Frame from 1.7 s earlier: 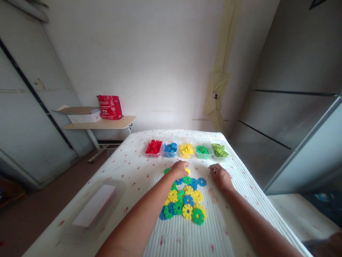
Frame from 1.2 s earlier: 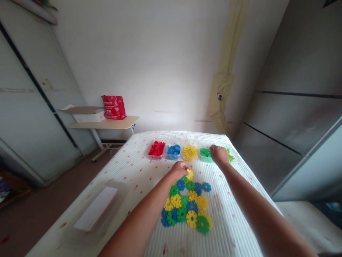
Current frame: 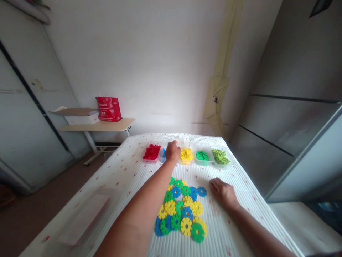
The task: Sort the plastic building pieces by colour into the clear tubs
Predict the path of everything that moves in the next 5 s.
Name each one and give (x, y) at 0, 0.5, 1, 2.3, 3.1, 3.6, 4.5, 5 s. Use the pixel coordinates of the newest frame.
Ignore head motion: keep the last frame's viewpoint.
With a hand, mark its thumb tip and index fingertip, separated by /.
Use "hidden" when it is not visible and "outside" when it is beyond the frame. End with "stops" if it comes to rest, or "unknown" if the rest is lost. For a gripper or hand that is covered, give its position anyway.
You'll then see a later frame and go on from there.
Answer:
blue flower-shaped piece: (202, 191) (202, 191) (206, 189) (179, 173) hidden hidden hidden hidden
green flower-shaped piece: (197, 232) (197, 232) (197, 232) (197, 232) (197, 232) (197, 232) (211, 213) (215, 214)
left hand: (180, 147)/(179, 142) (153, 184)/(158, 182) (149, 192)/(155, 190) (148, 192)/(154, 190) (149, 193)/(154, 192) (150, 194)/(156, 191) (171, 212)/(177, 206) (171, 214)/(180, 205)
right hand: (213, 184)/(211, 186) (210, 184)/(207, 184) (207, 192)/(203, 189) (178, 171)/(181, 167) (204, 185)/(203, 186) (198, 225)/(192, 208) (208, 197)/(202, 188) (203, 203)/(198, 194)

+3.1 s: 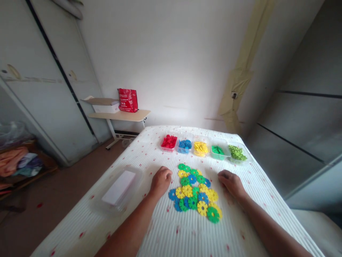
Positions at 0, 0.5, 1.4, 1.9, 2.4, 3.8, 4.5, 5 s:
green flower-shaped piece: (213, 214) (213, 214) (228, 201) (236, 202) (251, 203) stops
bunch of yellow flower-shaped pieces: hidden hidden hidden hidden hidden hidden (237, 184) (243, 188)
left hand: (167, 176)/(172, 176) (169, 177)/(174, 175) (188, 194)/(194, 190) (188, 195)/(196, 189) (189, 194)/(190, 195) (178, 177)/(177, 182) stops
right hand: (220, 176)/(219, 177) (215, 207)/(209, 193) (223, 187)/(218, 179) (218, 192)/(213, 183) (233, 184)/(228, 182) (237, 182)/(229, 178) (236, 187)/(232, 176) (242, 191)/(238, 183)

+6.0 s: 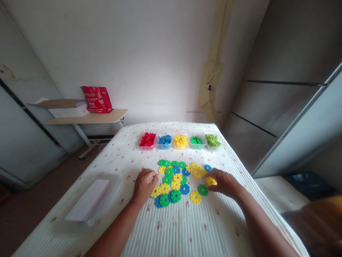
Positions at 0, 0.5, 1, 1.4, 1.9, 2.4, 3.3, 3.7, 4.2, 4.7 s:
bunch of yellow flower-shaped pieces: (212, 181) (210, 181) (183, 137) (176, 141) hidden hidden hidden hidden hidden hidden
bunch of yellow flower-shaped pieces: (200, 171) (200, 171) (200, 171) (200, 171) (200, 171) (199, 169) (195, 166) (192, 157) hidden hidden
right hand: (211, 186)/(205, 178) (211, 185)/(205, 179) (184, 140)/(183, 136) (178, 141)/(175, 141) (183, 135)/(180, 133) (205, 171)/(198, 166) (195, 168)/(193, 163) (191, 158)/(190, 155) (190, 151)/(188, 151) (213, 159)/(210, 161)

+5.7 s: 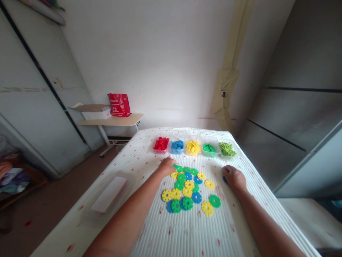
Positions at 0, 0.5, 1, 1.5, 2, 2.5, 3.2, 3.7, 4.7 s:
bunch of green flower-shaped pieces: (177, 167) (178, 167) (180, 168) (184, 168) (187, 168) (189, 165) (190, 168) (191, 178) hidden
left hand: (174, 170)/(176, 165) (174, 172)/(176, 164) (178, 172)/(179, 167) (179, 173)/(181, 171) (185, 173)/(186, 170) (187, 170)/(188, 165) (190, 174)/(191, 161) (190, 184)/(194, 166) (168, 176)/(173, 172)
right hand: (225, 170)/(223, 171) (225, 170)/(223, 172) (225, 170)/(223, 172) (225, 170)/(223, 172) (225, 170)/(223, 172) (225, 170)/(223, 172) (225, 171)/(223, 172) (192, 177)/(192, 176) (228, 170)/(227, 170)

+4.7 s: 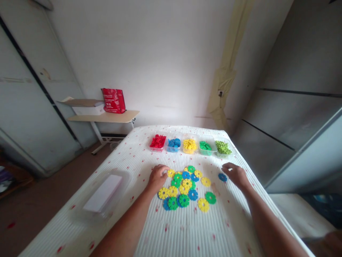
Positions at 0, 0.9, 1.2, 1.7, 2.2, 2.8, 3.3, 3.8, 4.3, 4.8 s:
blue flower-shaped piece: (223, 177) (198, 176) (205, 177) (197, 178) (197, 178) (186, 172) (184, 168) (180, 156) hidden hidden
left hand: (165, 174)/(170, 170) (162, 181)/(168, 177) stops
right hand: (223, 168)/(222, 168) (197, 181)/(193, 175) (205, 181)/(200, 176) (196, 182)/(192, 174) (198, 181)/(196, 176) (186, 176)/(187, 170) (182, 172)/(181, 167) (178, 160)/(179, 157) (183, 141)/(182, 138) (217, 172)/(214, 173)

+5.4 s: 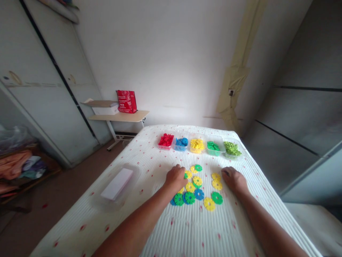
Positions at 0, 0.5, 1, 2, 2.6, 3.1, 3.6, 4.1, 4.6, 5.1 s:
bunch of green flower-shaped pieces: (185, 176) (181, 178) (183, 174) (203, 163) hidden hidden hidden hidden hidden hidden
left hand: (185, 180)/(185, 176) (180, 181)/(180, 176) (181, 178)/(182, 174) (201, 166)/(204, 161) (200, 150)/(204, 148) (178, 214)/(181, 185) (191, 199)/(192, 180) (173, 167)/(175, 162) (169, 171)/(172, 168) (169, 173)/(172, 170)
right hand: (224, 172)/(222, 173) (224, 172)/(222, 173) (224, 172)/(222, 173) (224, 171)/(222, 173) (225, 172)/(222, 173) (224, 184)/(221, 177) (208, 177)/(206, 175) (210, 173)/(198, 166) (209, 176)/(201, 167) (208, 177)/(203, 172)

